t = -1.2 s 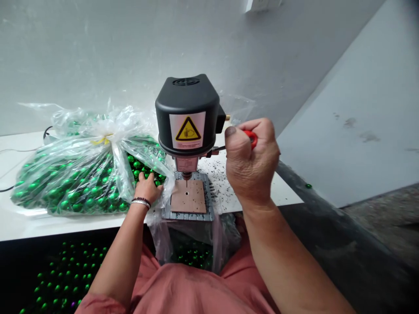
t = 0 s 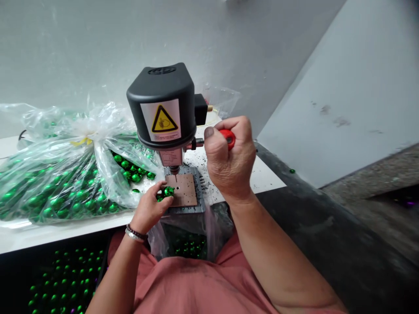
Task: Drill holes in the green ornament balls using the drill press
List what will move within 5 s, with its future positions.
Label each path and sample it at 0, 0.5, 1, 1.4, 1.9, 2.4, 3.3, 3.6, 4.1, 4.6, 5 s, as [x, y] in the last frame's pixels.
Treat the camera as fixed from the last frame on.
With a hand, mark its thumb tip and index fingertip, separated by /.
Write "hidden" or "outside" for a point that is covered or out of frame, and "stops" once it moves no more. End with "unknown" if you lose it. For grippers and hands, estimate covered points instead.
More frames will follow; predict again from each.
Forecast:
drill press feed lever with red knob: [227, 140] [227, 140] [226, 113] [227, 111] [223, 169] [220, 177] [225, 131] [225, 134] stops
green ornament ball: [169, 191] [174, 187] [178, 185] [179, 185] [179, 185] [178, 186] hidden hidden hidden hidden hidden
green ornament ball: [159, 196] [165, 190] hidden hidden hidden hidden hidden [162, 192] [171, 191] [174, 189] [173, 187]
left hand: [171, 196]/[167, 184] [174, 192]/[172, 184] [179, 189]/[177, 178] [181, 190]/[180, 183] [181, 190]/[180, 181] [181, 190]/[180, 180] [180, 207]/[179, 202] [171, 190]/[171, 187] [174, 194]/[171, 183] [175, 193]/[175, 180] [174, 189]/[173, 181]
right hand: [208, 130]/[215, 135] [211, 133]/[216, 138] [206, 102]/[216, 119] [206, 103]/[218, 120] [207, 166]/[212, 164] [207, 174]/[210, 168] [212, 123]/[212, 132] [210, 126]/[213, 132] stops

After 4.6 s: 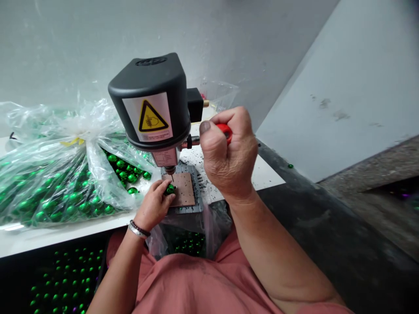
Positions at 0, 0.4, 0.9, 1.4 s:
left hand: [172, 193]/[171, 180] [170, 189]/[169, 180] [176, 189]/[173, 177] [179, 189]/[175, 178]
right hand: [208, 124]/[210, 132] [206, 125]/[209, 132] [206, 129]/[209, 133] [204, 135]/[209, 139]

